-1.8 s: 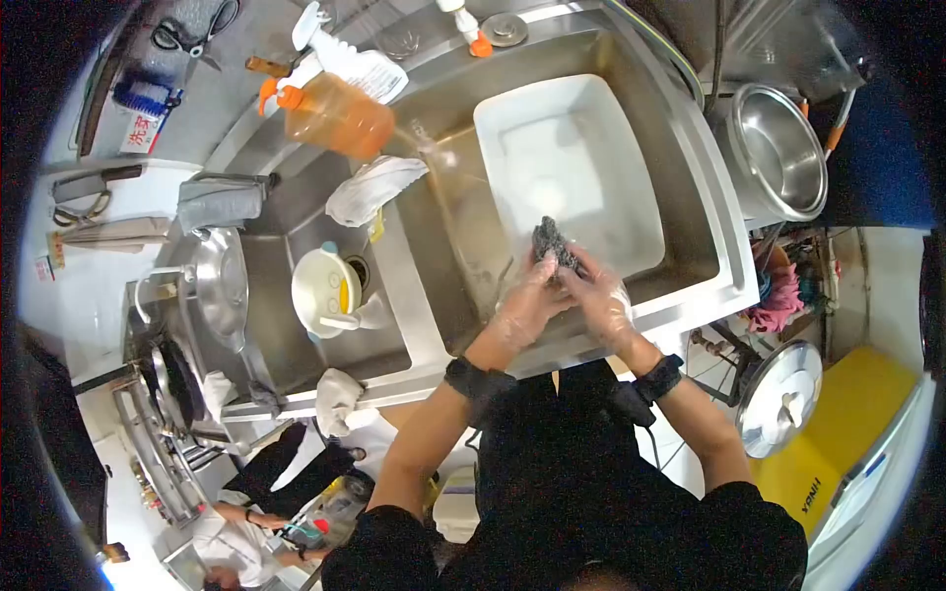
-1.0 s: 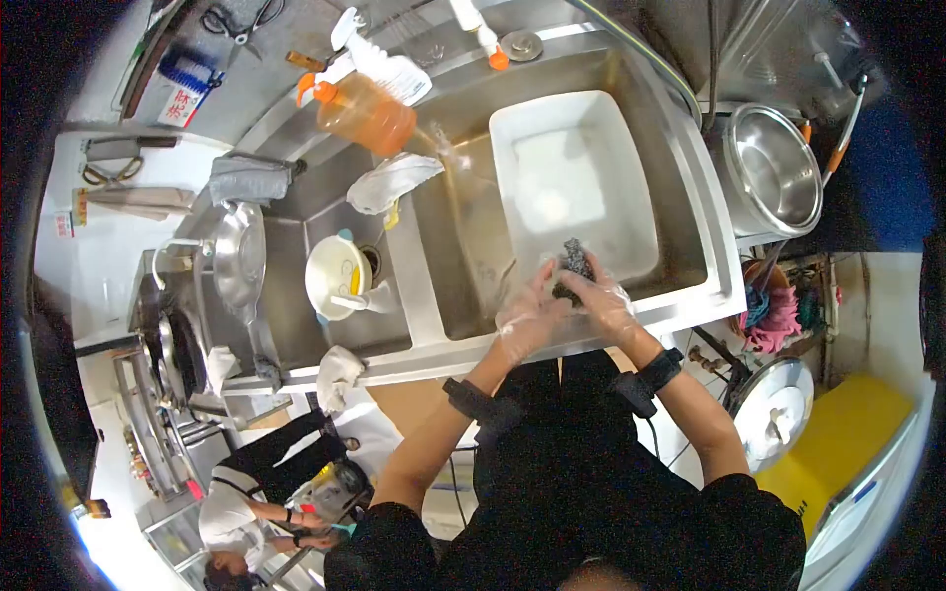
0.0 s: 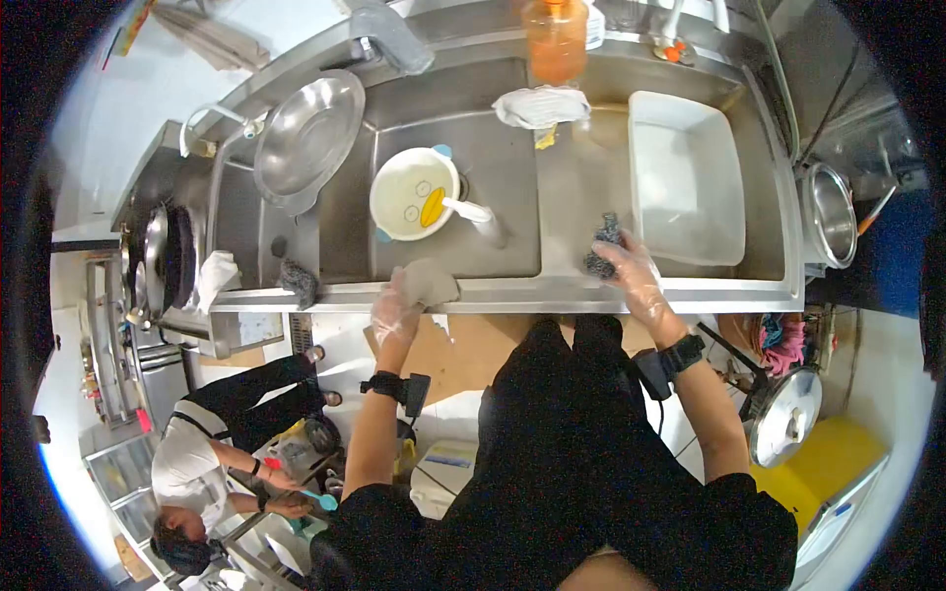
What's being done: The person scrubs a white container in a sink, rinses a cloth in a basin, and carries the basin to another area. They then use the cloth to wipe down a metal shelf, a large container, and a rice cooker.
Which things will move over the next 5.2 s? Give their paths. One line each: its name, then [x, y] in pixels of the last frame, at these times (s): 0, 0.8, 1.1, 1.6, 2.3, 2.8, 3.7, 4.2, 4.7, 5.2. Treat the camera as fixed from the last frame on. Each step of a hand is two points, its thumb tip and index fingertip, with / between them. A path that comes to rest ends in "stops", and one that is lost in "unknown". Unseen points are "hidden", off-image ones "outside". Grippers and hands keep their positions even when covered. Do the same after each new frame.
steel wool scrubber: [605, 245] [555, 167] [555, 171] [563, 168] stops
beige cloth: [429, 282] [510, 204] [566, 225] [573, 222] [556, 229] stops
orange soap pump bottle: [556, 38] [556, 38] [556, 38] [556, 38] [531, 31] [467, 130] [445, 189] [434, 183] [432, 193] [429, 193]
left hand: [420, 305]/[400, 276] [515, 230]/[486, 201] [556, 248]/[546, 201] [573, 256]/[558, 197] [518, 215]/[491, 173] [396, 161]/[443, 135] [395, 234]/[431, 206] [392, 227]/[420, 201] [392, 234]/[418, 209] [391, 234]/[419, 209]
right hand: [601, 243]/[599, 235] [549, 175]/[566, 146] [560, 152]/[569, 137] [576, 50]/[594, 22] outside [336, 47]/[404, 20] [328, 133]/[325, 129] [318, 130]/[319, 124] [319, 142]/[332, 126] [325, 138]/[329, 124]

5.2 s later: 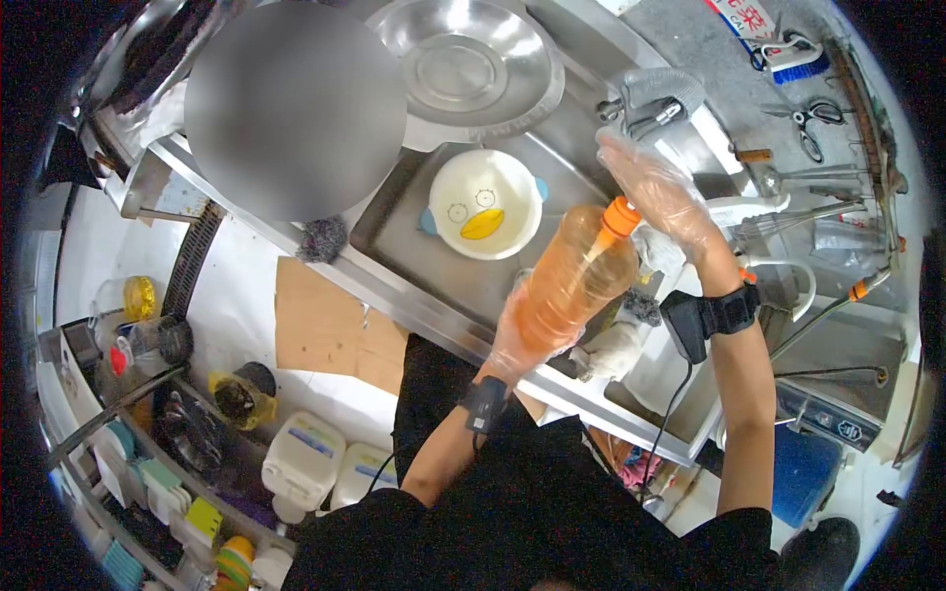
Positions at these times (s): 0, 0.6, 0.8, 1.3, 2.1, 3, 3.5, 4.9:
orange soap pump bottle: [579, 275] [572, 273] [568, 281] [567, 289] [721, 243] [713, 197] stops
white striped cloth: [661, 254] [661, 254] [661, 254] [661, 254] [661, 254] [661, 254] [653, 242] [481, 221]
left hand: [520, 284]/[559, 280] [516, 285]/[559, 282] [515, 289]/[556, 287] [514, 296]/[556, 297] [521, 260]/[544, 252] [525, 261]/[523, 254] [586, 272]/[573, 257] [480, 245]/[486, 229]
right hand: [608, 172]/[601, 144] [592, 163]/[585, 142] [580, 177]/[582, 160] [599, 204]/[594, 188] [826, 219]/[823, 204] [754, 180]/[763, 180] [672, 268]/[689, 243] [676, 161]/[692, 147]

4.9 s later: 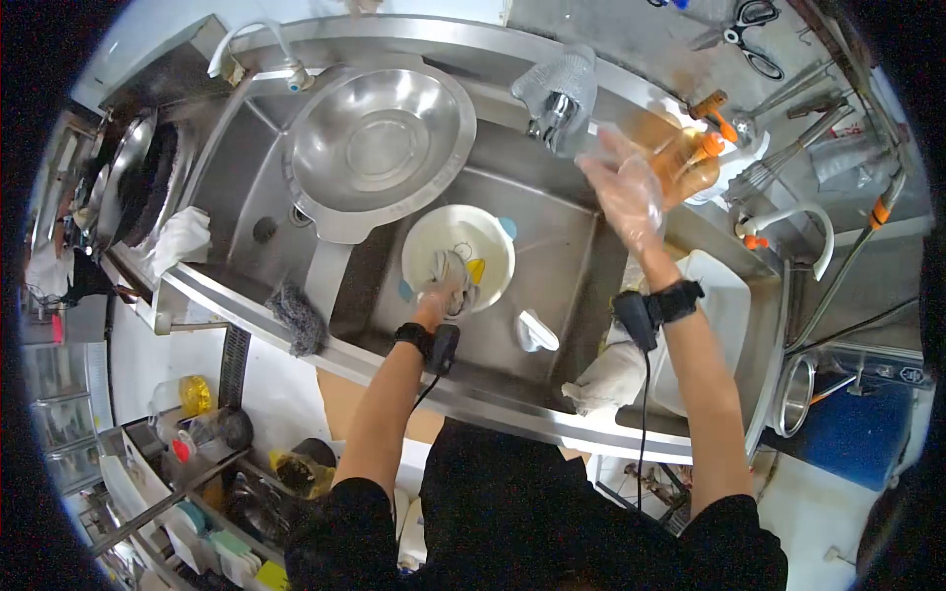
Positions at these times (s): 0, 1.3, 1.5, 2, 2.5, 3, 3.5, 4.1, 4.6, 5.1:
beige cloth: [608, 378] [608, 378] [608, 378] [608, 378] [608, 378] [589, 383] [553, 483] [481, 411] stops
white striped cloth: [454, 278] [443, 444] stops
grey mesh cloth: [560, 92] [625, 239] [592, 255] [493, 255] [477, 516] stops
white duck basin with blue handles: [458, 260] [471, 263] [472, 261] [447, 278] [423, 311] [417, 381] [468, 517] [479, 587] outside outside
left hand: [456, 302]/[458, 285] [421, 299]/[427, 283] [427, 291]/[431, 283] [409, 294]/[411, 294] [369, 341]/[371, 348] [380, 448]/[387, 443] [478, 555]/[486, 551] outside/[524, 590] outside outside
right hand: [584, 159]/[607, 132] [667, 240]/[664, 224] [643, 257]/[639, 244] [531, 254]/[535, 242] [610, 323]/[615, 287] [600, 402]/[599, 366] [565, 529]/[550, 506] outside outside outside

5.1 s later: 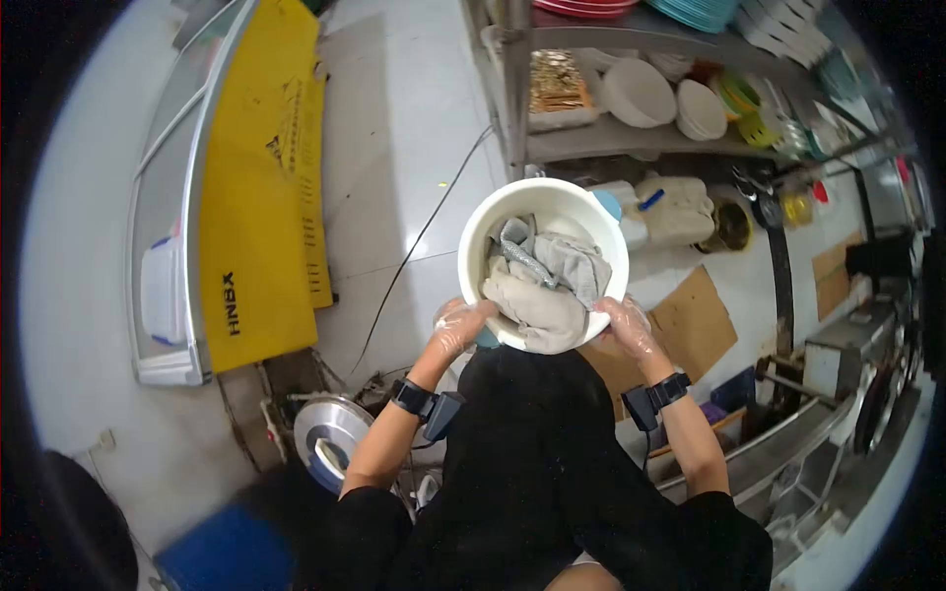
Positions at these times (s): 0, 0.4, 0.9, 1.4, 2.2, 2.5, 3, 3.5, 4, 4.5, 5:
beige cloth: [535, 309] [535, 309] [535, 309] [368, 156] [382, 84] [391, 72] [412, 78] [430, 82] stops
white striped cloth: [575, 264] [575, 264] [575, 264] [575, 264] [575, 264] [575, 264] [575, 264] [575, 264] [575, 264] [443, 73] [446, 79]
grey mesh cloth: [519, 248] [519, 248] [519, 248] [519, 248] [519, 248] [519, 248] [519, 248] [431, 80] [434, 85] stops
white duck basin with blue handles: [542, 264] [439, 221] [381, 159] [366, 103] [389, 47] [404, 49] [429, 68] [435, 79] [444, 94] stops
left hand: [494, 305]/[490, 316] [401, 267]/[397, 284] [338, 152]/[326, 128] [382, 100]/[382, 84] [395, 48]/[397, 46] [404, 46]/[409, 45] [427, 65]/[430, 67] [440, 75]/[443, 76] [458, 84]/[464, 87] [449, 77]/[450, 80] [438, 80]/[441, 81]
right hand: [596, 300]/[592, 306] [503, 233]/[502, 245] [426, 165]/[435, 181] [402, 109]/[406, 124] [408, 55]/[413, 68] [420, 58]/[424, 70] [443, 78]/[446, 86] [448, 87]/[450, 94] [455, 101]/[461, 105] [455, 81]/[460, 82] [458, 99]/[459, 101]

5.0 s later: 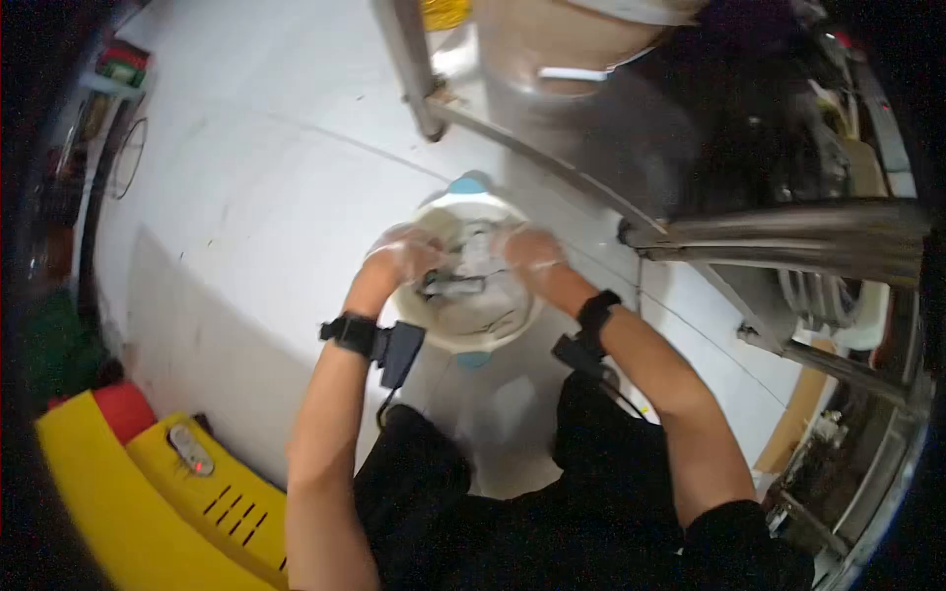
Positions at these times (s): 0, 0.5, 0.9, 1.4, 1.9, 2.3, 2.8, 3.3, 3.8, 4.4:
beige cloth: [482, 310] [482, 310] [482, 310] [482, 310] [482, 310] [482, 310] [482, 310] [482, 310] [482, 310] [452, 301]
white striped cloth: [476, 251] [472, 251] [486, 256] [486, 256] [498, 268] hidden hidden hidden hidden [473, 245]
grey mesh cloth: [449, 284] [449, 284] [500, 230] [488, 307] [489, 287] [490, 273] [465, 244] [469, 246] [465, 269] [498, 255]
left hand: [435, 262]/[437, 254] [441, 269]/[441, 259] [437, 272]/[437, 252] [440, 264]/[438, 259] [490, 293]/[482, 235] [453, 290]/[461, 267] [433, 255]/[448, 221] [431, 250]/[463, 254] [442, 251]/[455, 246] [508, 306]/[515, 289]
right hand: [504, 254]/[503, 252] [504, 269]/[506, 264] [519, 245]/[512, 227] [501, 323]/[496, 306] [527, 237]/[519, 224] [528, 258]/[521, 236] [500, 284]/[496, 233] [496, 249]/[492, 205] [500, 290]/[494, 250] [522, 242]/[523, 226]

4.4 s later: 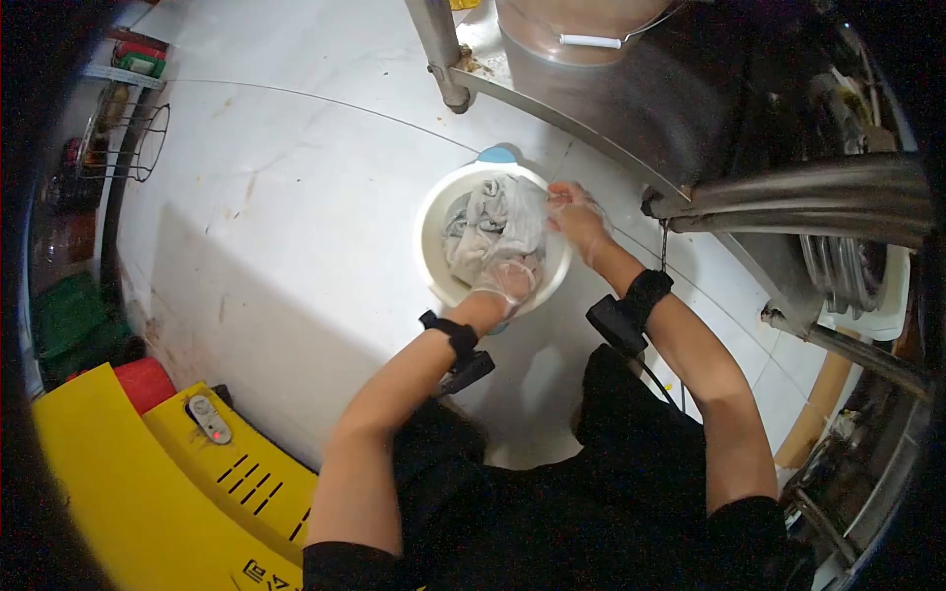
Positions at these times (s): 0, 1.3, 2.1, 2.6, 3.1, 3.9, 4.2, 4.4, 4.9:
beige cloth: [476, 263] [492, 247] [529, 241] [565, 252] [556, 249] [504, 240] [516, 222] [550, 176] [643, 114]
left hand: [531, 269]/[539, 253] [459, 202]/[470, 202] [478, 207]/[470, 197] [499, 201]/[503, 208] [491, 204]/[499, 197] [474, 203]/[481, 213] [482, 181]/[480, 193] [489, 175]/[490, 180] [501, 180]/[489, 162]
right hand: [546, 206]/[547, 191] [513, 238]/[512, 215] [543, 202]/[518, 218] [504, 204]/[521, 199] [511, 198]/[524, 197] [496, 214]/[521, 197] [505, 196]/[505, 206] [529, 176]/[544, 158] [655, 125]/[702, 104]

